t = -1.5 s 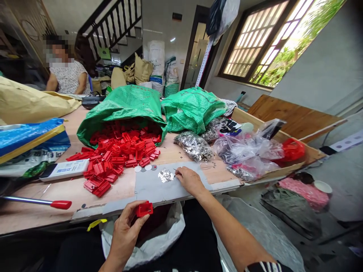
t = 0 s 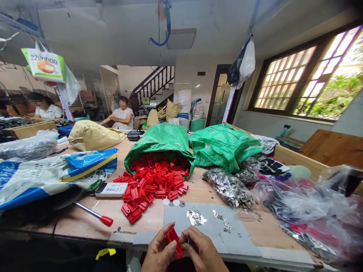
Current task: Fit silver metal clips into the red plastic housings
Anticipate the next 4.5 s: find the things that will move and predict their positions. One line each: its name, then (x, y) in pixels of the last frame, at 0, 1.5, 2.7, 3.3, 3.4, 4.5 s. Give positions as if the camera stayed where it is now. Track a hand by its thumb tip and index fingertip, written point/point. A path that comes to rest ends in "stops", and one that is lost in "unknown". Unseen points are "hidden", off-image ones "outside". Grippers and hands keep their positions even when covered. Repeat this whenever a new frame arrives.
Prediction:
red plastic housing: (174, 242) (170, 232) stops
small silver metal clip: hidden (181, 234) (176, 240) stops
left hand: (173, 241)/(173, 223) (175, 242)/(174, 226) (175, 242)/(175, 230) stops
right hand: (184, 242)/(183, 247) (187, 242)/(181, 234) (183, 246)/(179, 246) stops

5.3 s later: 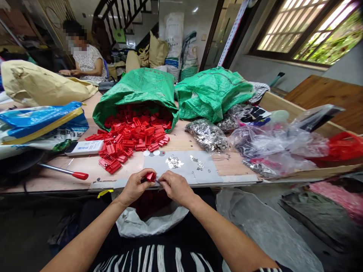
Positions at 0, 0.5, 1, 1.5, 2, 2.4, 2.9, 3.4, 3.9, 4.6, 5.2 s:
red plastic housing: (151, 177) (150, 176) (151, 176) (151, 177) (150, 184) (146, 183) (147, 186) (149, 190) hidden hidden hidden
thin yellow-handled pick tool: hidden hidden hidden hidden (165, 185) (163, 185) hidden hidden hidden hidden (144, 167)
left hand: (154, 182)/(156, 175) (154, 182)/(156, 175) (154, 182)/(156, 174) (154, 182)/(156, 174) (155, 189)/(154, 180) (145, 180)/(143, 176) (143, 180)/(148, 180) (146, 182)/(148, 183) (151, 204)/(149, 198) (140, 198)/(140, 195) (131, 181)/(130, 173)
right hand: (162, 182)/(159, 182) (160, 181)/(157, 180) (162, 182)/(158, 181) (161, 181)/(159, 181) (167, 186)/(163, 184) (163, 187)/(159, 187) (154, 191)/(149, 178) (156, 186)/(151, 185) (147, 185)/(144, 182) (117, 172)/(109, 166) (138, 172)/(136, 166)

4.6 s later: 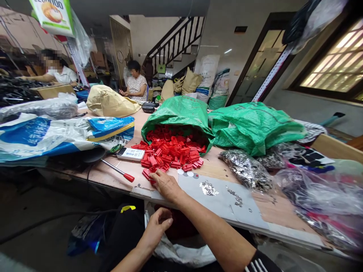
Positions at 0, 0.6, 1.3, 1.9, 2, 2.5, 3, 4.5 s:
red plastic housing: hidden (174, 188) (178, 213) (182, 219) (181, 218) (180, 214) (178, 203) (184, 218)
thin yellow-handled pick tool: hidden (181, 187) (194, 218) (204, 194) (205, 191) (211, 178) (215, 187) (233, 191)
left hand: (175, 219)/(173, 216) (171, 198)/(167, 189) (183, 213)/(181, 206) (185, 214)/(183, 207) (184, 214)/(181, 205) (181, 209)/(177, 197) (175, 199)/(177, 190) (185, 215)/(184, 205)
right hand: (155, 184)/(149, 177) (176, 190)/(173, 184) (189, 219)/(187, 214) (212, 184)/(209, 183) (210, 183)/(207, 181) (212, 184)/(210, 182) (213, 187)/(209, 186) (233, 193)/(232, 192)

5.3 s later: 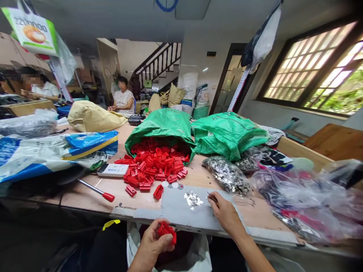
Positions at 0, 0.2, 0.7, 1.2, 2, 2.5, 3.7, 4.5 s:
red plastic housing: (167, 232) (168, 233) (166, 223) (164, 215) (161, 218) (162, 218) (163, 223) (168, 233)
thin yellow-handled pick tool: (213, 198) (206, 203) (198, 206) (189, 211) (175, 215) (181, 214) (179, 222) (180, 222)
right hand: (209, 198)/(209, 199) (202, 203)/(202, 205) unknown

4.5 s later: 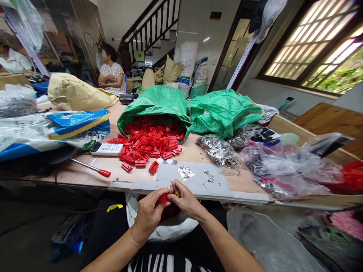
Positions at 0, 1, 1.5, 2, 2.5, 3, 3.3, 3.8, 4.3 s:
red plastic housing: (164, 199) (167, 199) (166, 196) (165, 194) (164, 192) (163, 187) (162, 186) (166, 188) (169, 189)
thin yellow-handled pick tool: (175, 190) (179, 192) (184, 189) (188, 186) (193, 184) (188, 176) (186, 176) (176, 187) (179, 188)
small silver metal clip: hidden hidden hidden hidden hidden hidden (183, 174) (171, 186) hidden
right hand: (168, 195)/(172, 193) (177, 202)/(175, 197) unknown

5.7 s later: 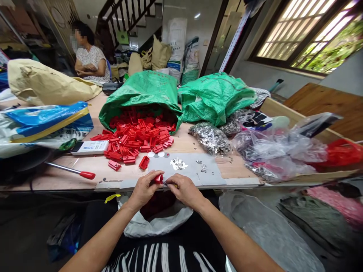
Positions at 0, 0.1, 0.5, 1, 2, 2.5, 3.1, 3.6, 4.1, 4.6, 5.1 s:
red plastic housing: (158, 179) (158, 179) (158, 179) (158, 179) (156, 186) (156, 181) (157, 180) (157, 181) (156, 185) (157, 188) (159, 189)
left hand: (161, 184)/(165, 172) (161, 183)/(164, 172) (161, 183)/(165, 173) (161, 184)/(163, 174) (153, 182)/(156, 181) (159, 187)/(162, 177) (161, 186)/(163, 176) (161, 187)/(163, 178) (156, 181)/(153, 182) (153, 182)/(158, 182) (155, 183)/(159, 184)
right hand: (170, 185)/(165, 184) (170, 185)/(165, 184) (170, 185)/(165, 185) (169, 184)/(165, 184) (166, 193)/(159, 181) (169, 186)/(165, 184) (167, 186)/(164, 185) (168, 184)/(164, 184) (170, 189)/(163, 178) (165, 192)/(159, 184) (167, 189)/(159, 186)

